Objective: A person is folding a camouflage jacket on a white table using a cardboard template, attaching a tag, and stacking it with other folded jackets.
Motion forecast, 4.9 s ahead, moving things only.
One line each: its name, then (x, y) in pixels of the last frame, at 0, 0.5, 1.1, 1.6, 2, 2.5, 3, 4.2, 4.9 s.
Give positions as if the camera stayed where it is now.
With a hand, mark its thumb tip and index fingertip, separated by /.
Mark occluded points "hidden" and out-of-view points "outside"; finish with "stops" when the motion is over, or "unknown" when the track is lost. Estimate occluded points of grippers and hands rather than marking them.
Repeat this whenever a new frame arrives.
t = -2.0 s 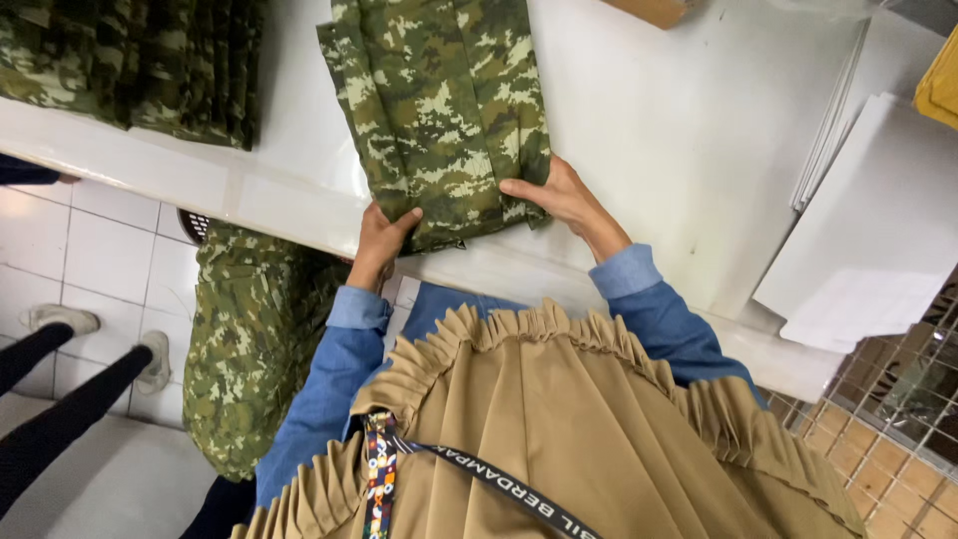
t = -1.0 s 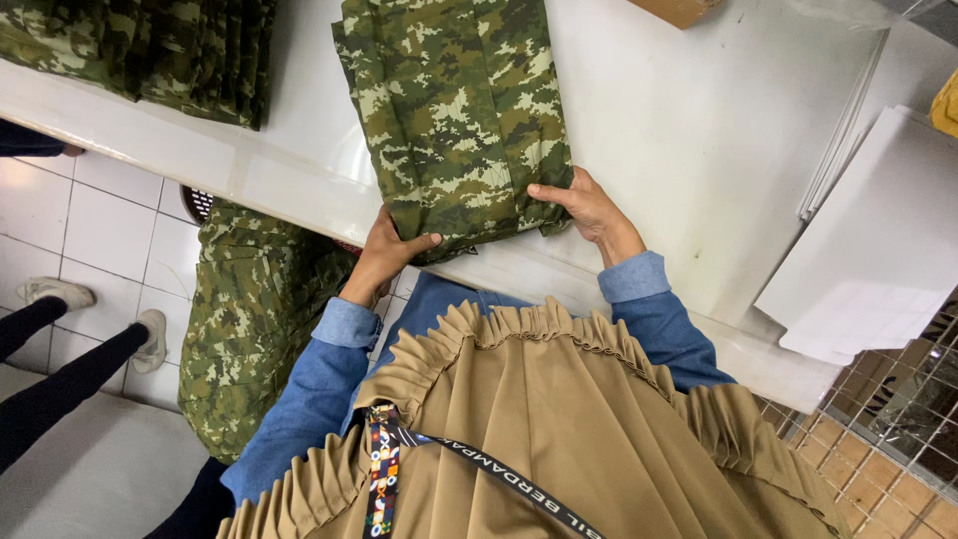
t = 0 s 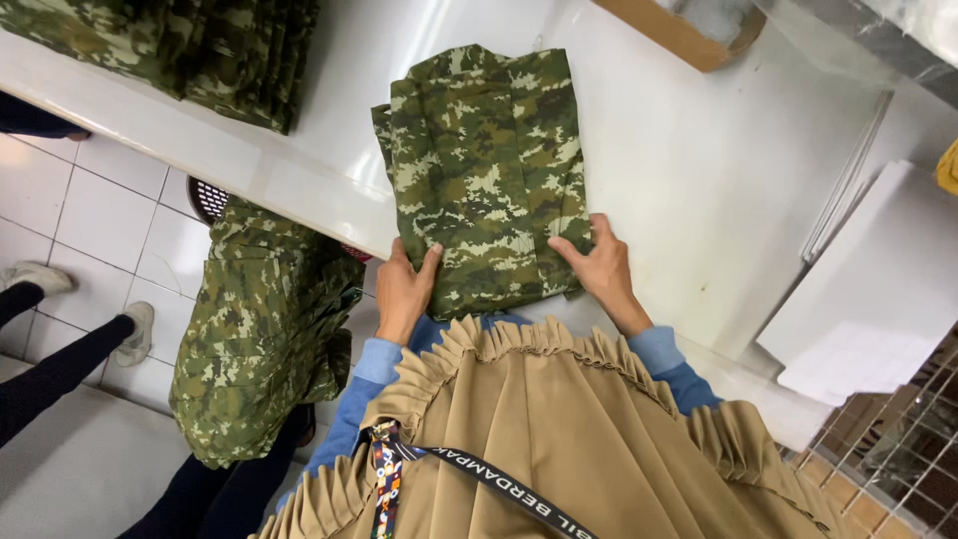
left hand: (437, 253)/(401, 248) (433, 236)/(392, 213) (421, 215)/(411, 220) (430, 216)/(396, 208) (407, 152)/(403, 172) (401, 139)/(396, 168) (400, 127)/(396, 144) (441, 159)/(429, 138) (451, 159)/(449, 143)
right hand: (550, 249)/(581, 232) (390, 96)/(404, 101) (378, 156)/(367, 96) (363, 94)/(391, 98) (462, 117)/(473, 87) (391, 33)/(401, 54) (676, 240)/(688, 228) (443, 143)/(434, 88) (454, 186)/(450, 134)

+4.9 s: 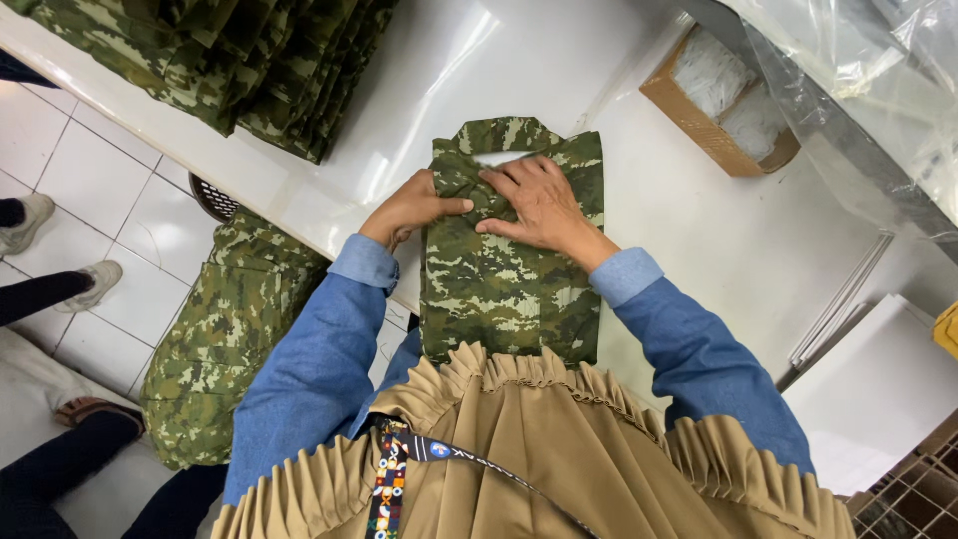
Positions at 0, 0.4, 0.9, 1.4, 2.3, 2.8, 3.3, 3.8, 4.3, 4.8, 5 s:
left hand: (482, 214)/(481, 195) (500, 215)/(470, 203) (447, 185)/(432, 204) (451, 175)/(441, 194) (447, 172)/(451, 168) (456, 192)/(461, 174) (451, 188)/(469, 171) (452, 203)/(443, 194) (448, 190)/(441, 194) (448, 183)/(441, 190) (449, 180)/(443, 187)
right hand: (479, 240)/(483, 186) (496, 224)/(501, 221) (517, 184)/(547, 200) (518, 184)/(543, 189) (460, 187)/(475, 188) (468, 184)/(475, 177) (466, 187)/(479, 183) (468, 180)/(476, 179) (702, 72)/(707, 74) (704, 64)/(706, 86) (696, 72)/(689, 109)

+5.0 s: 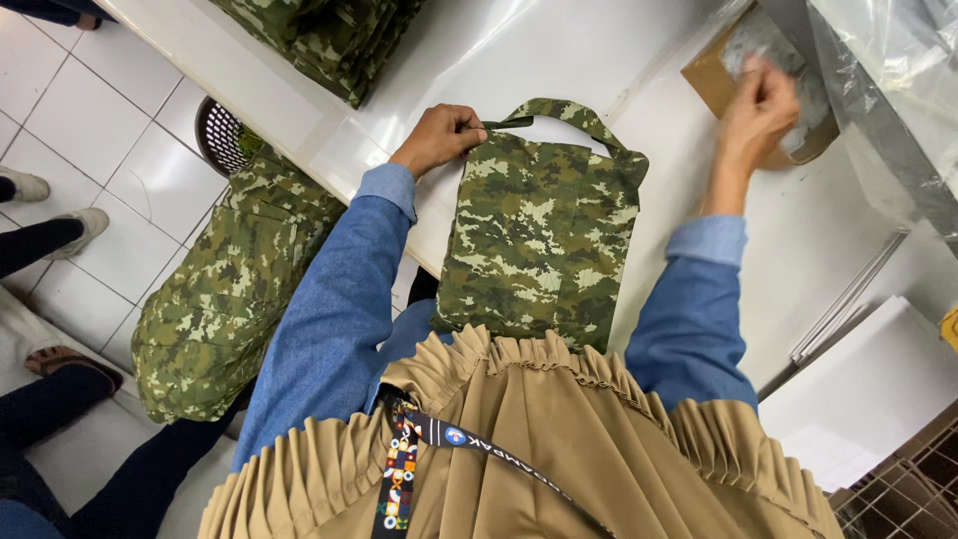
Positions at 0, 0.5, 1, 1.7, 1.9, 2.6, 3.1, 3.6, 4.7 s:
folded camouflage jacket: (542, 231) (531, 231) (530, 230) (534, 229) (535, 229) (547, 236) (559, 239) (558, 246) (556, 236)
left hand: (491, 140)/(484, 148) (495, 143)/(488, 150) (495, 146)/(488, 148) (492, 143)/(482, 148) (490, 144)/(483, 146) (494, 145)/(489, 145) (552, 159)/(567, 138) (640, 193)/(615, 195) (609, 186)/(609, 153)
right hand: (758, 49)/(743, 87) (493, 130)/(490, 135) (487, 123)/(485, 132) (488, 126)/(481, 137) (495, 133)/(488, 126) (539, 142)/(545, 137) (621, 163)/(630, 129) (628, 195)/(637, 159) (623, 179)/(635, 158)

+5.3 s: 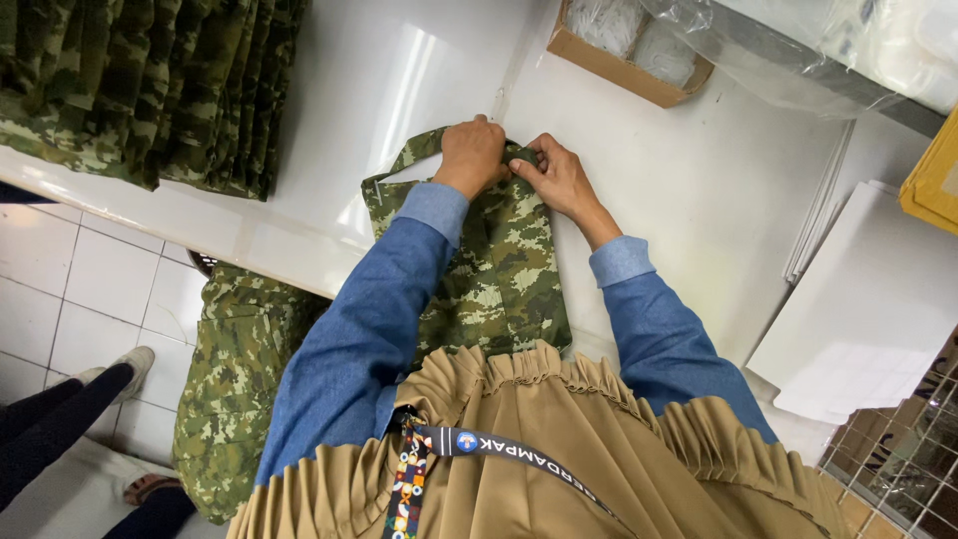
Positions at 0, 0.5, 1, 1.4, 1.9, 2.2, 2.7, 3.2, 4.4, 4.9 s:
small clear plastic clip: hidden hidden hidden (513, 147) (488, 156) stops
left hand: (508, 177)/(493, 149) (518, 160)/(506, 170) (514, 158)/(506, 164) (507, 159)/(498, 167) (502, 164)/(498, 163) (500, 163)/(498, 162) (498, 162)/(492, 166) (499, 158)/(488, 170) (498, 165)/(496, 164) (502, 165)/(497, 165)
right hand: (511, 171)/(524, 163) (585, 61)/(583, 64) (580, 31)/(577, 32) (520, 135)/(522, 110) (495, 146)/(493, 147) (506, 142)/(495, 149) (499, 140)/(486, 138) (501, 145)/(495, 148) (505, 145)/(490, 147) (491, 147)/(485, 143)

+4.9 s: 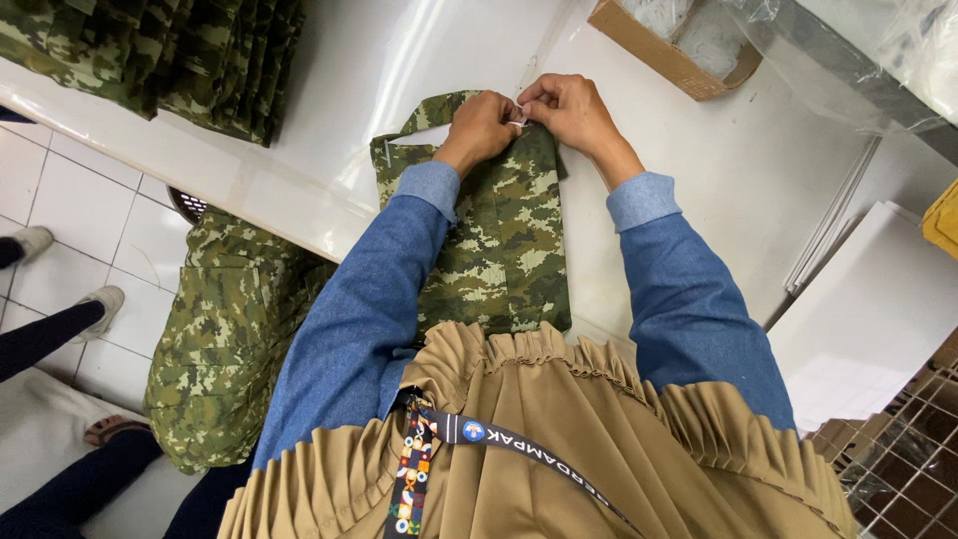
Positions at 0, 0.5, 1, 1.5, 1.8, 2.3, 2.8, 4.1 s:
folded camouflage jacket: (484, 217) (482, 216) (484, 217) (483, 208) (489, 223) (482, 216) (479, 218) (511, 171)
left hand: (528, 134)/(523, 134) (527, 135)/(525, 133) (526, 131)/(520, 138) (530, 117)/(518, 124) (529, 133)/(517, 137) (464, 152)/(435, 102) (380, 178)/(371, 176) (442, 179)/(412, 174)
right hand: (521, 113)/(515, 108) (533, 111)/(525, 115) (527, 116)/(524, 118) (525, 120)/(525, 110) (526, 132)/(528, 125) (531, 124)/(533, 109) (558, 123)/(565, 123) (578, 204)/(595, 210)

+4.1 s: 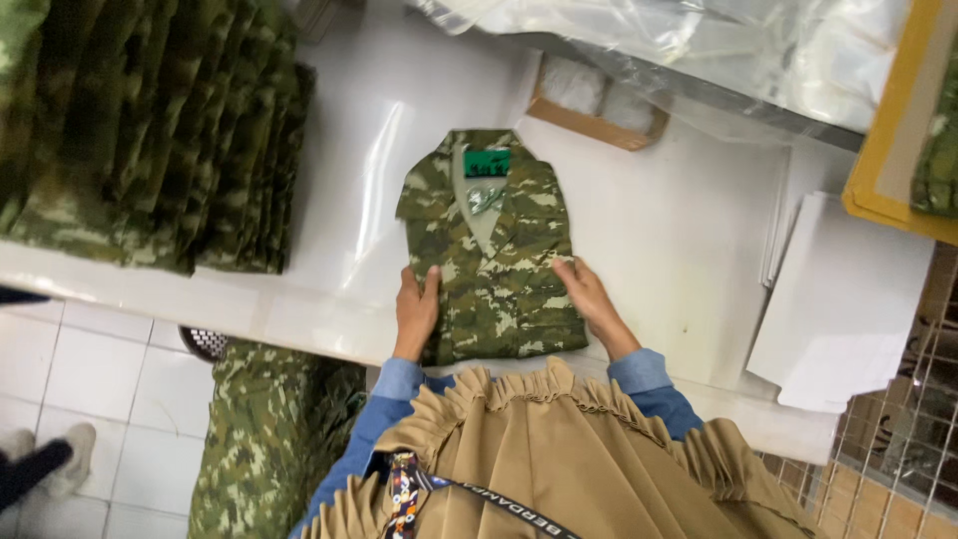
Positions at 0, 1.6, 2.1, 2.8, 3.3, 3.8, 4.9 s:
folded camouflage jacket: (493, 252) hidden outside hidden hidden hidden hidden
unfolded camouflage jacket: hidden hidden hidden hidden (230, 501) (230, 501) (201, 487)

